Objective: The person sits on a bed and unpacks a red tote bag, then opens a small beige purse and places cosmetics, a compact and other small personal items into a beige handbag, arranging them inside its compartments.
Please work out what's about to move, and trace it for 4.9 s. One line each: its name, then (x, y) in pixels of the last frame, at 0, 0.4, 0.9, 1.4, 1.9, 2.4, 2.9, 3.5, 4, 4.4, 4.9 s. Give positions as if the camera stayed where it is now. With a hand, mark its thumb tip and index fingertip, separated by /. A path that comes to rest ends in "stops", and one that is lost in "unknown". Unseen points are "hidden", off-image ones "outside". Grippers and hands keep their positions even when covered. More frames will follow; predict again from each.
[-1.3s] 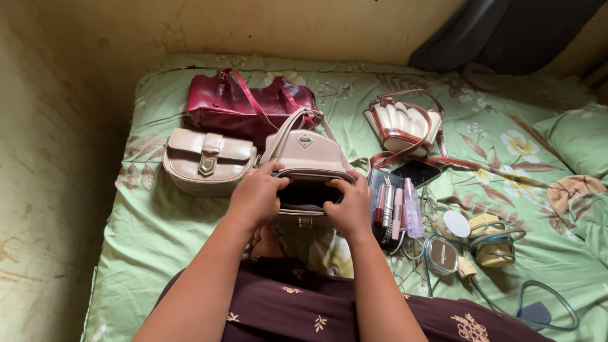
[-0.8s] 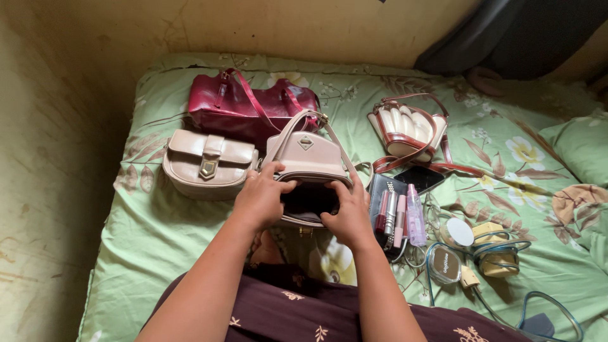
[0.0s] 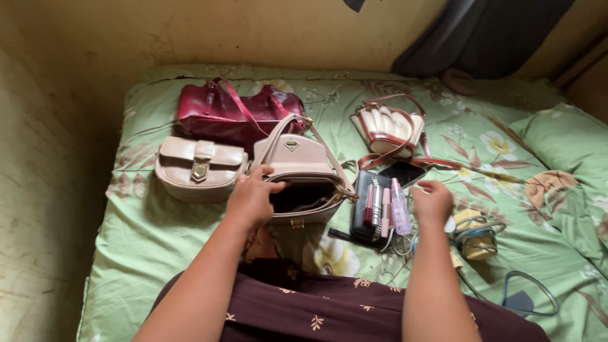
clear compact with brown center: (430, 248) (430, 248) (432, 243) (438, 241) (406, 188) (311, 196) hidden hidden hidden hidden hidden
round jar with white lid: (449, 224) (449, 224) (449, 224) (449, 224) (449, 224) (449, 224) (449, 224) (449, 224) (449, 224) (449, 224) (434, 216)
right hand: (412, 187)/(419, 183) (444, 227)/(458, 245) (427, 242)/(468, 274) (469, 249)/(469, 263) (413, 197)/(421, 188) (331, 189)/(330, 184) (295, 203)/(313, 189) (308, 197)/(314, 198) (406, 176)/(408, 176) (446, 215)/(467, 229) (427, 225)/(449, 232)

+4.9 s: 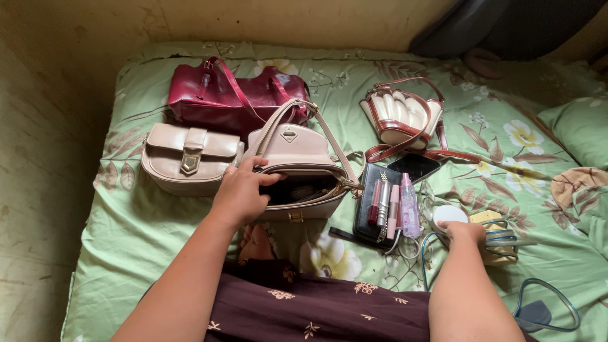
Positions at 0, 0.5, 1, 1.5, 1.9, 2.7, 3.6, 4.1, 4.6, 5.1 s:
round jar with white lid: (448, 219) (467, 204) (369, 162) (278, 201) hidden hidden hidden hidden hidden hidden
pink spray bottle: (409, 206) (409, 206) (409, 206) (409, 206) (409, 206) (409, 206) (419, 204) (449, 207) (457, 175) (351, 155)
left hand: (265, 200)/(280, 178) (264, 200)/(282, 178) (262, 201)/(282, 179) (259, 200)/(283, 182) (263, 201)/(281, 181) (262, 200)/(280, 177) (260, 199)/(280, 179) (260, 199)/(277, 179) (267, 201)/(276, 178) (262, 193)/(270, 189)
right hand: (438, 222)/(462, 230) (468, 202)/(475, 209) (388, 164)/(378, 141) (284, 186)/(307, 202) (275, 191)/(300, 195) (342, 163)/(347, 162) (416, 214)/(428, 216) (438, 217)/(452, 219) (444, 179)/(455, 168) (353, 169)/(368, 145)

